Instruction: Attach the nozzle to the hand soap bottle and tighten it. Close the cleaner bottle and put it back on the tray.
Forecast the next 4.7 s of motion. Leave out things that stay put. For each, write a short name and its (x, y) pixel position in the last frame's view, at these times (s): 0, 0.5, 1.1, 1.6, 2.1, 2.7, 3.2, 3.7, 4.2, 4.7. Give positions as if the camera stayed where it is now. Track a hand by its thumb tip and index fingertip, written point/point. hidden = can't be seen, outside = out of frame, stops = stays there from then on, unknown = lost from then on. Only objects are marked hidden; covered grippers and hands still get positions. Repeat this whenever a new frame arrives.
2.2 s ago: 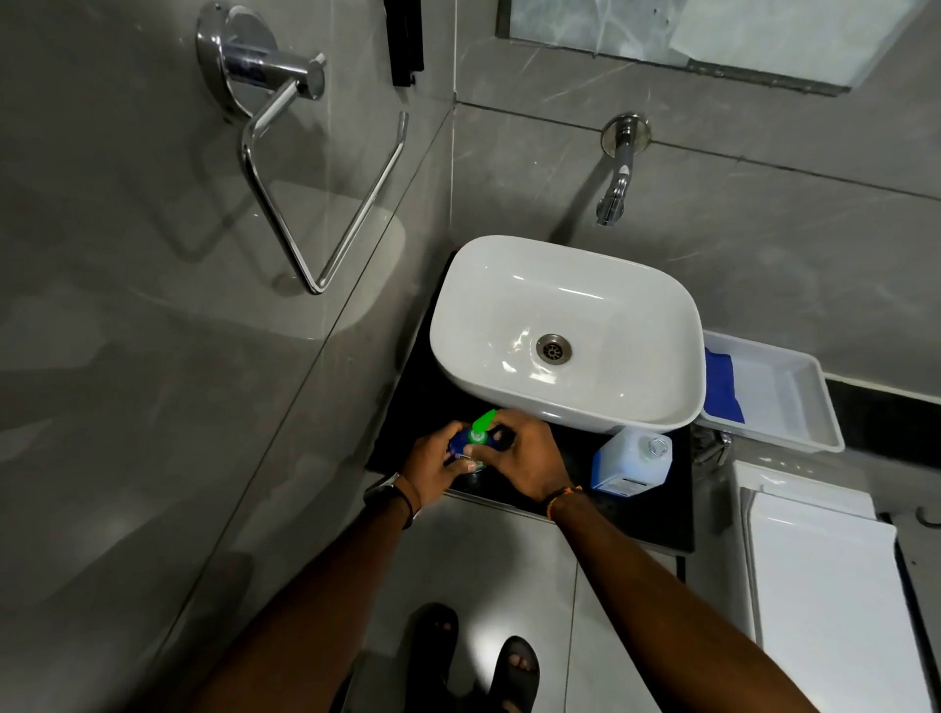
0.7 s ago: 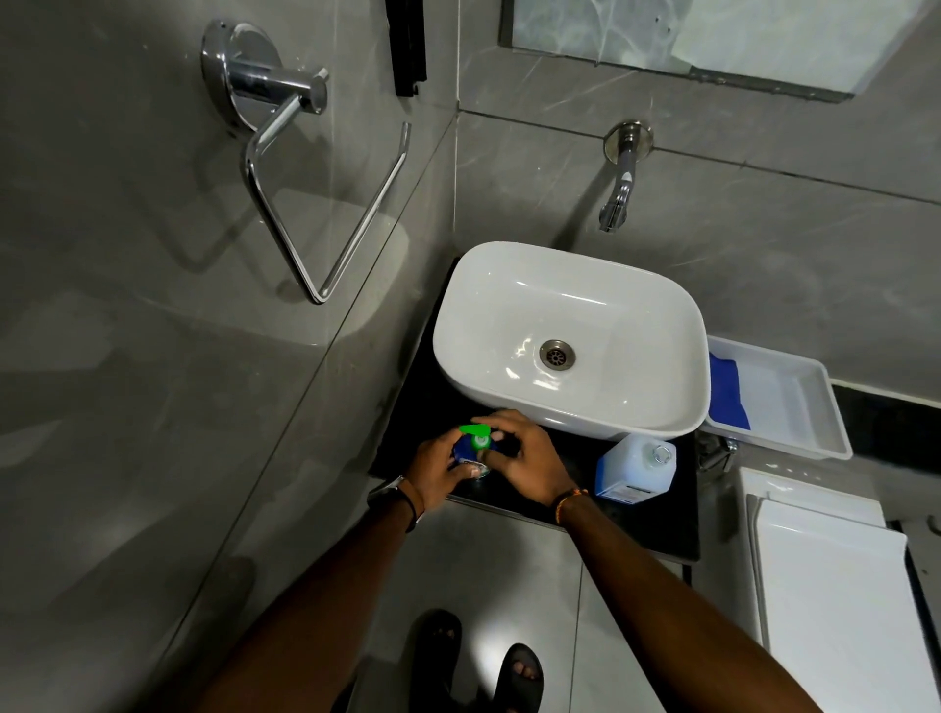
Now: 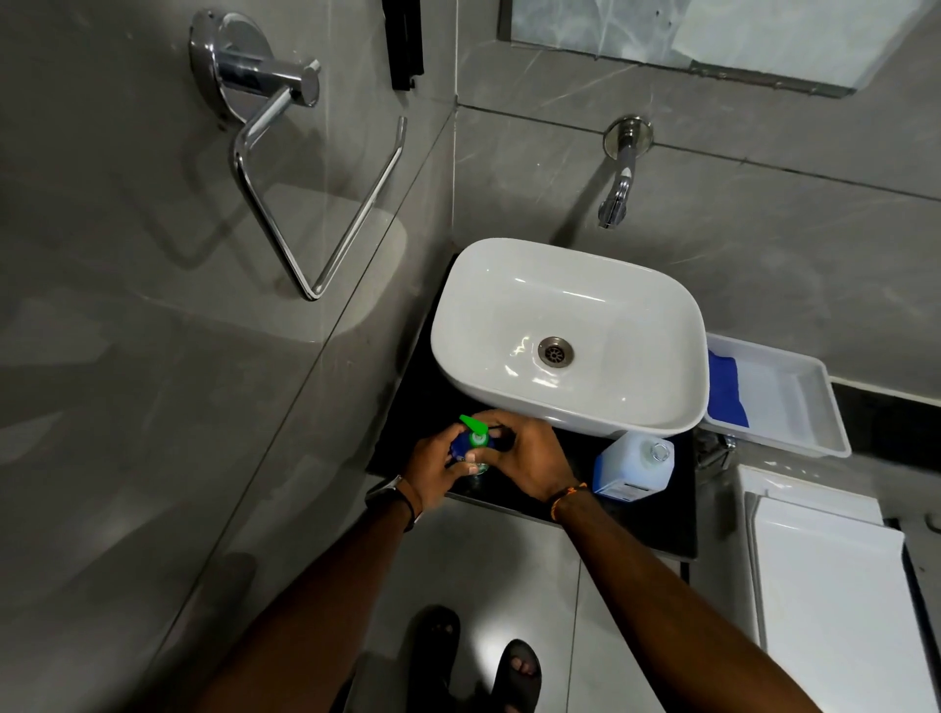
blue hand soap bottle: (469, 450) (472, 452) (464, 448) (414, 420) (401, 412) stops
green pump nozzle: (476, 429) (473, 436) (472, 434) (418, 404) (403, 392) stops
white bottle cap: hidden (536, 485) (536, 485) (536, 485) (536, 485) (536, 485) (536, 485) (573, 496) hidden hidden
left hand: (474, 471)/(469, 432) (469, 464)/(470, 430) (464, 467)/(457, 434) (423, 435)/(408, 414) (405, 426)/(386, 411) (406, 425)/(392, 417) (486, 497)/(463, 471) (562, 499)/(562, 481) (645, 446)/(642, 424) (671, 465)/(665, 439)
right hand: (466, 455)/(470, 422) (488, 441)/(461, 434) (482, 429)/(458, 427) (436, 398)/(408, 388) (416, 391)/(396, 378) (417, 392)/(397, 374) (491, 507)/(504, 479) (638, 524)/(681, 469) (620, 493)/(649, 450) (622, 488)/(649, 448)

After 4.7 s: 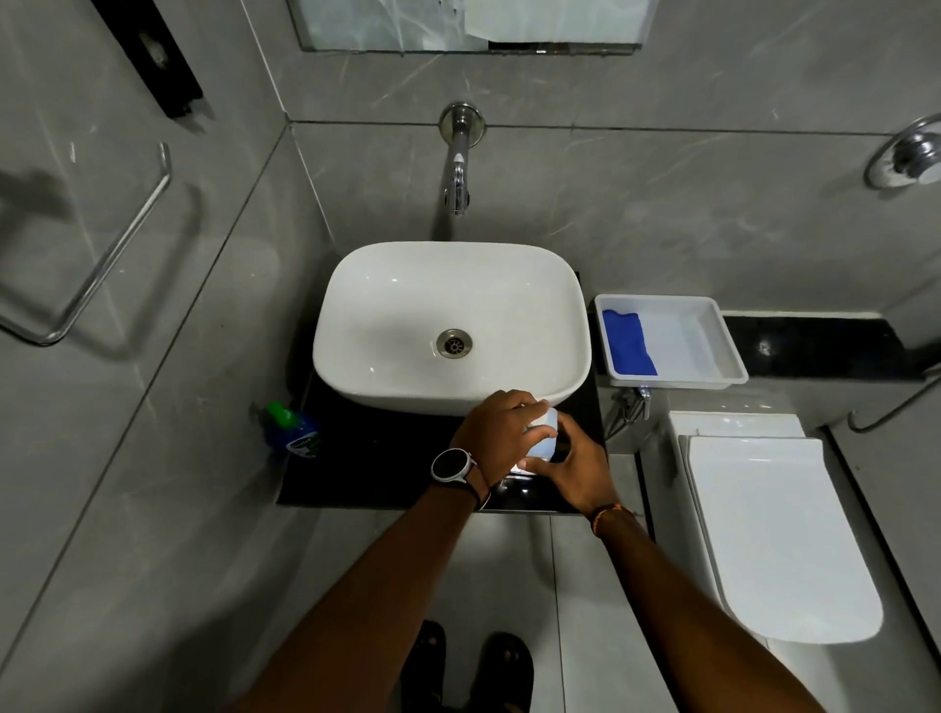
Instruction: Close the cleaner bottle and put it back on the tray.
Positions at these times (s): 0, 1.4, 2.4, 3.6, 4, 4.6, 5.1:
translucent cleaner bottle: (540, 440) (539, 440) (537, 438) (539, 439) (533, 441) (643, 421) (700, 364)
white bottle cap: hidden (537, 421) (537, 421) (538, 421) (536, 421) (663, 399) (723, 342)
left hand: (549, 428)/(542, 404) (534, 429)/(545, 404) (530, 434)/(537, 400) (548, 433)/(540, 405) (535, 430)/(544, 408) (568, 469)/(554, 433) (600, 458)/(582, 418)
right hand: (518, 461)/(541, 416) (520, 459)/(542, 415) (521, 461)/(540, 414) (520, 463)/(538, 417) (518, 461)/(537, 413) (633, 441)/(657, 399) (691, 384)/(715, 349)

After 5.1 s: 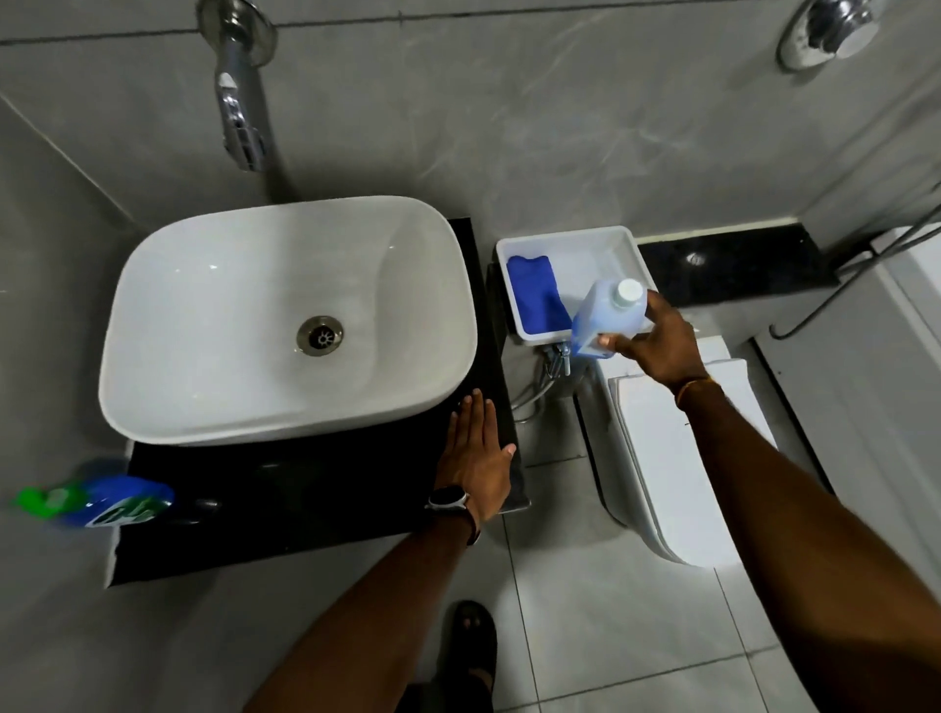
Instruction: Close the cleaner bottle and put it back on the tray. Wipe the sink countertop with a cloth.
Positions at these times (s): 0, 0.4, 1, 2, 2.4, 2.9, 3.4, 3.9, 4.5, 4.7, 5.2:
translucent cleaner bottle: (609, 318) (622, 273) (610, 253) (614, 238) stops
white bottle cap: (629, 291) (640, 245) (622, 224) (630, 204) stops
blue cloth: (537, 294) (537, 294) (537, 294) (530, 287) (533, 274) (560, 271) (461, 432) (384, 470) (330, 466) (248, 520) (208, 527)
left hand: (509, 446)/(484, 401) (506, 439)/(484, 400) (509, 441)/(486, 403) (508, 440)/(487, 401) (510, 438)/(488, 399) (508, 437)/(486, 398) (435, 544)/(411, 493) (370, 591)/(339, 531) (276, 604)/(231, 551) (259, 606)/(208, 561) (200, 620)/(133, 581)
right hand: (600, 345)/(624, 297) (614, 296)/(637, 256) (607, 269)/(621, 236) (530, 295)/(532, 274) (530, 315)/(517, 275) (570, 273)/(571, 235) (454, 489)/(434, 436) (382, 534)/(372, 485) (332, 528)/(314, 464) (274, 594)/(240, 545) (249, 576)/(203, 541)

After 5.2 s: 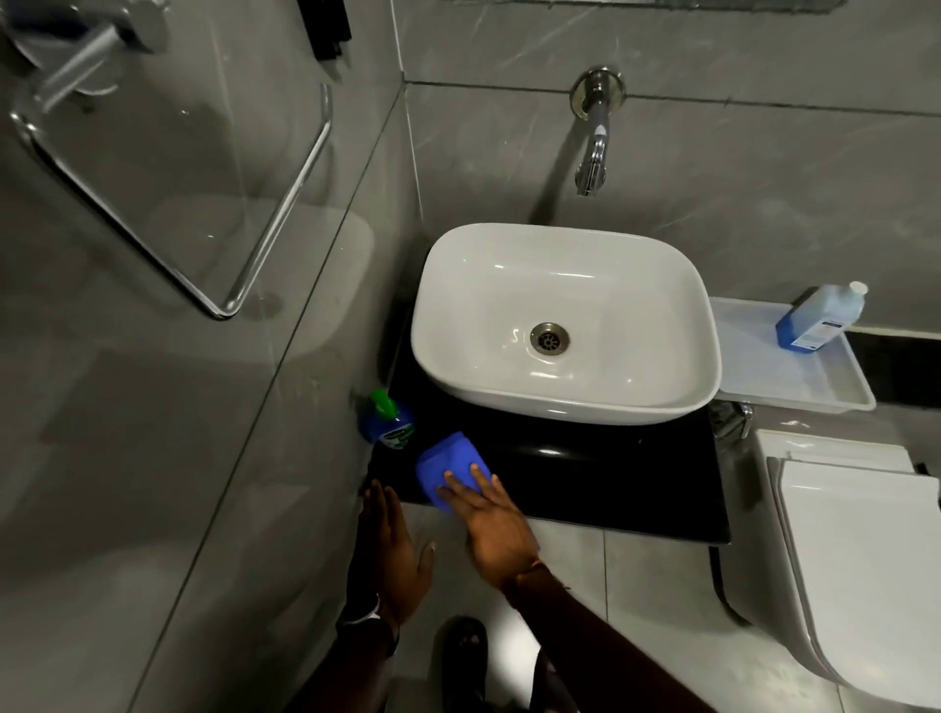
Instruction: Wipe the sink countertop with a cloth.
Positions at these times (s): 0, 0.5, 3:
blue cloth: (450, 469) (462, 469) (771, 356)
left hand: (433, 543)/(387, 493) (431, 549)/(387, 499) (730, 528)/(703, 471)
right hand: (474, 521)/(443, 479) (488, 534)/(455, 485) (768, 350)/(785, 333)

